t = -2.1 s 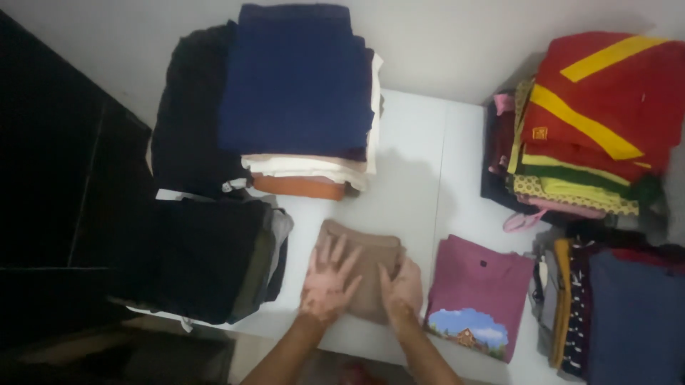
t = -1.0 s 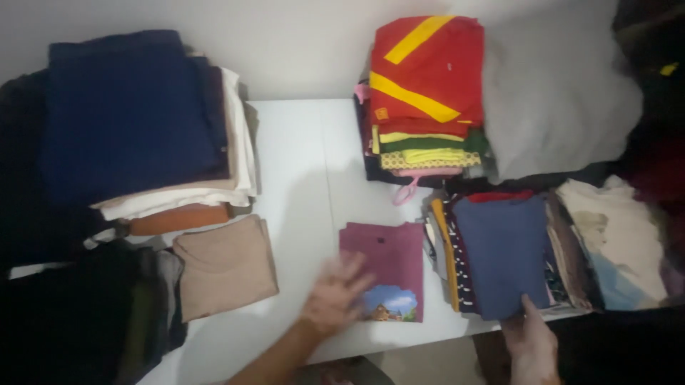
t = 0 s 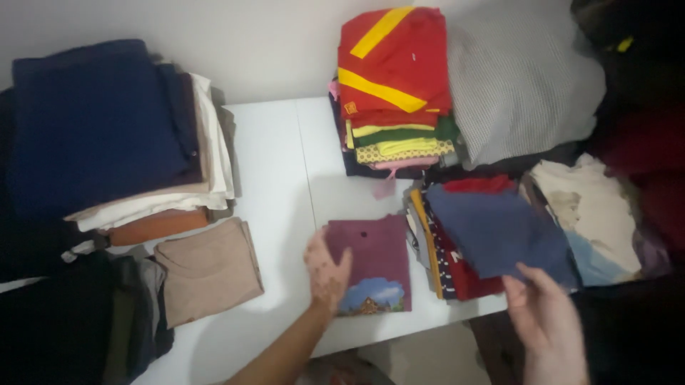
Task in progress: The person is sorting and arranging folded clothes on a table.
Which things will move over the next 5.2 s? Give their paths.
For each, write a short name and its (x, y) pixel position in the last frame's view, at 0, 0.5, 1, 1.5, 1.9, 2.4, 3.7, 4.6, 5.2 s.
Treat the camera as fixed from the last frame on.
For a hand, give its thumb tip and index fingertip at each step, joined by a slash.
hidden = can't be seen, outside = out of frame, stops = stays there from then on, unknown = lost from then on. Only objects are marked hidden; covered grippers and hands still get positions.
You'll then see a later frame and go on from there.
slate blue folded shirt: (503, 235) (412, 284) (369, 254) (362, 262) (358, 257) (358, 257) hidden hidden hidden
red shirt with white lettering: (476, 187) (476, 187) (476, 187) (476, 187) (472, 232) (475, 233) (352, 253) hidden hidden
red shirt with cartoon print: hidden hidden hidden hidden hidden hidden (473, 226) (390, 249) (370, 253)
left hand: (350, 250)/(325, 228) (377, 247)/(405, 248) (349, 231)/(349, 223) (335, 235)/(316, 221) (373, 295)/(377, 257) (412, 264)/(428, 279) (372, 288)/(373, 255) (350, 213)/(360, 212) (327, 214)/(309, 200)
right hand: (527, 269)/(522, 261) (424, 315)/(438, 288) (385, 298)/(385, 299) (403, 309)/(397, 323) (496, 287)/(503, 287) (490, 268)/(490, 253) (486, 284)/(476, 281) (388, 306)/(388, 296) (408, 308)/(412, 307)

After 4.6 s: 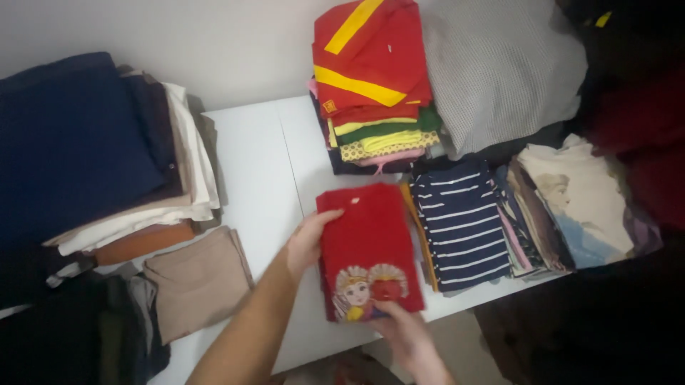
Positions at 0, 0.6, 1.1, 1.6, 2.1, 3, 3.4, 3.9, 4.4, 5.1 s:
red shirt with cartoon print: (368, 252) (353, 256) (217, 245) stops
navy shirt with white stripes: (461, 225) (461, 225) (462, 220) (301, 251) (225, 306) (355, 253) stops
left hand: (340, 211)/(351, 209) (318, 213)/(300, 200) (378, 280)/(373, 246) (293, 260)/(339, 260) (169, 278)/(196, 266) (321, 218)/(332, 215) (339, 270)/(329, 237) (329, 294)/(319, 274) (304, 288)/(305, 271) (239, 279)/(219, 251)
right hand: (384, 303)/(385, 292) (406, 302)/(411, 301) (474, 264)/(473, 265) (328, 253)/(330, 210) (284, 315)/(289, 294) (368, 307)/(363, 317) (348, 282)/(361, 248) (349, 323)/(342, 283) (328, 280)/(329, 243) (351, 326)/(342, 282)

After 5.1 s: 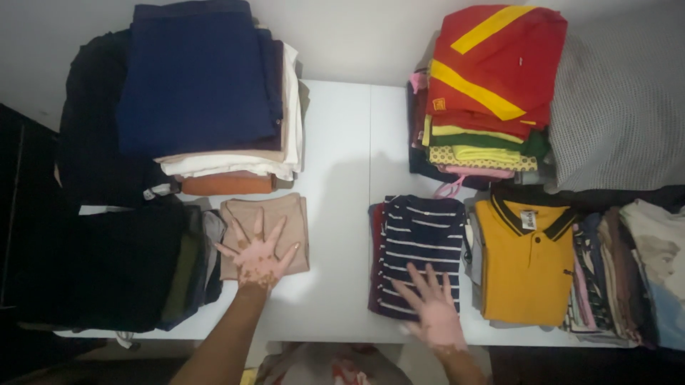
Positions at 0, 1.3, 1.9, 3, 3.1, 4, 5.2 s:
red shirt with cartoon print: (377, 246) (377, 246) (375, 283) (446, 349) (458, 351) (270, 271) (219, 264)
navy shirt with white stripes: (421, 257) (421, 257) (422, 255) (428, 240) (430, 241) (408, 259) (408, 263)
left hand: (296, 249)/(283, 218) (367, 287)/(375, 285) (360, 280)/(370, 279) (396, 261)/(415, 261) (401, 279)/(417, 271) (248, 286)/(267, 261) (319, 287)/(323, 305)
right hand: (395, 324)/(394, 279) (403, 323)/(403, 274) (399, 316)/(399, 276) (430, 294)/(422, 271) (430, 298)/(423, 270) (396, 325)/(383, 289) (367, 217)/(379, 189)

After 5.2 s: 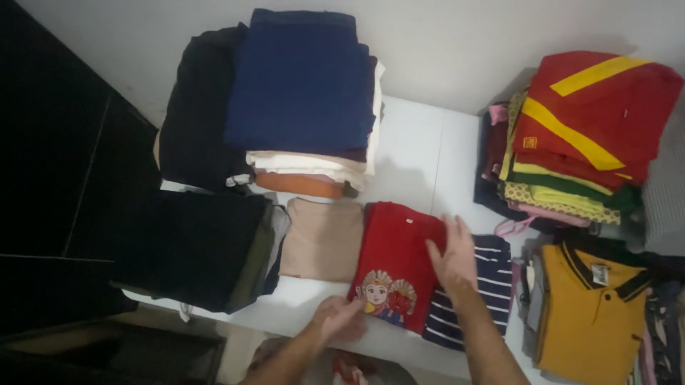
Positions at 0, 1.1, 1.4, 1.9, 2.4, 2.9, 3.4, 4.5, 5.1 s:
red shirt with cartoon print: (398, 265) (402, 290) (404, 283) (418, 292) (417, 292) (417, 298) (417, 298) (385, 271) (420, 285)
left hand: (362, 299)/(361, 318) (346, 252)/(396, 251) (373, 269)/(413, 267) (396, 272)/(418, 256) (434, 298)/(429, 267) (400, 283)/(421, 273) (405, 285)/(425, 279) (330, 252)/(353, 248) (399, 266)/(394, 252)
right hand: (428, 242)/(445, 217) (468, 295)/(481, 276) (418, 285)/(428, 261) (446, 279)/(429, 264) (448, 279)/(430, 266) (454, 281)/(434, 268) (461, 280)/(436, 265) (397, 267)/(409, 249) (434, 286)/(440, 269)

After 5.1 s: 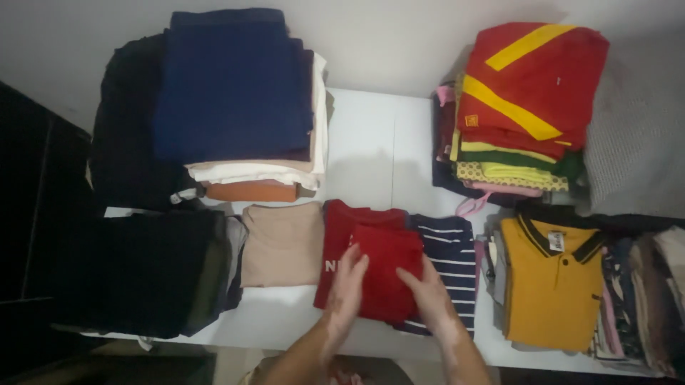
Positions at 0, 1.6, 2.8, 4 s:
red shirt with white lettering: (342, 246) (342, 246) hidden (379, 303)
red shirt with cartoon print: (385, 272) (261, 241) (276, 242) (276, 242)
left hand: (362, 257)/(359, 243) (291, 277)/(269, 257) unknown
right hand: (401, 269)/(406, 251) (340, 230)/(339, 215) (449, 285)/(454, 258) (416, 270)/(394, 262)

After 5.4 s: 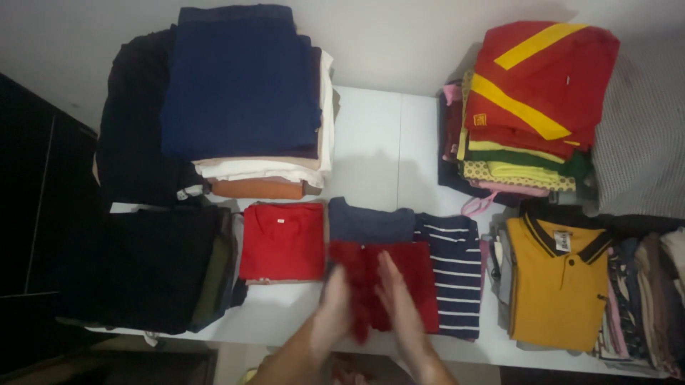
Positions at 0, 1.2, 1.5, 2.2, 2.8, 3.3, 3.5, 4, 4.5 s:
slate blue folded shirt: (370, 230) (370, 230) (370, 230) (366, 253) (350, 258) (359, 258) (362, 261) (382, 266) (405, 259)
red shirt with white lettering: (383, 287) (297, 249) (273, 240) (277, 237) stops
left hand: (338, 265)/(365, 264) (284, 254)/(268, 244) (269, 256)/(245, 233) (321, 265)/(309, 224) (356, 249)/(378, 248) (379, 251)/(397, 245) (378, 249)/(388, 231) (405, 267)/(394, 255) (392, 244)/(391, 240)
right hand: (397, 268)/(391, 253) (341, 229)/(349, 213) (315, 231)/(330, 210) (398, 237)/(432, 224) (348, 295)/(355, 256) (371, 252)/(386, 221) (409, 248)/(388, 239) (473, 261)/(449, 247) (529, 264)/(508, 252)

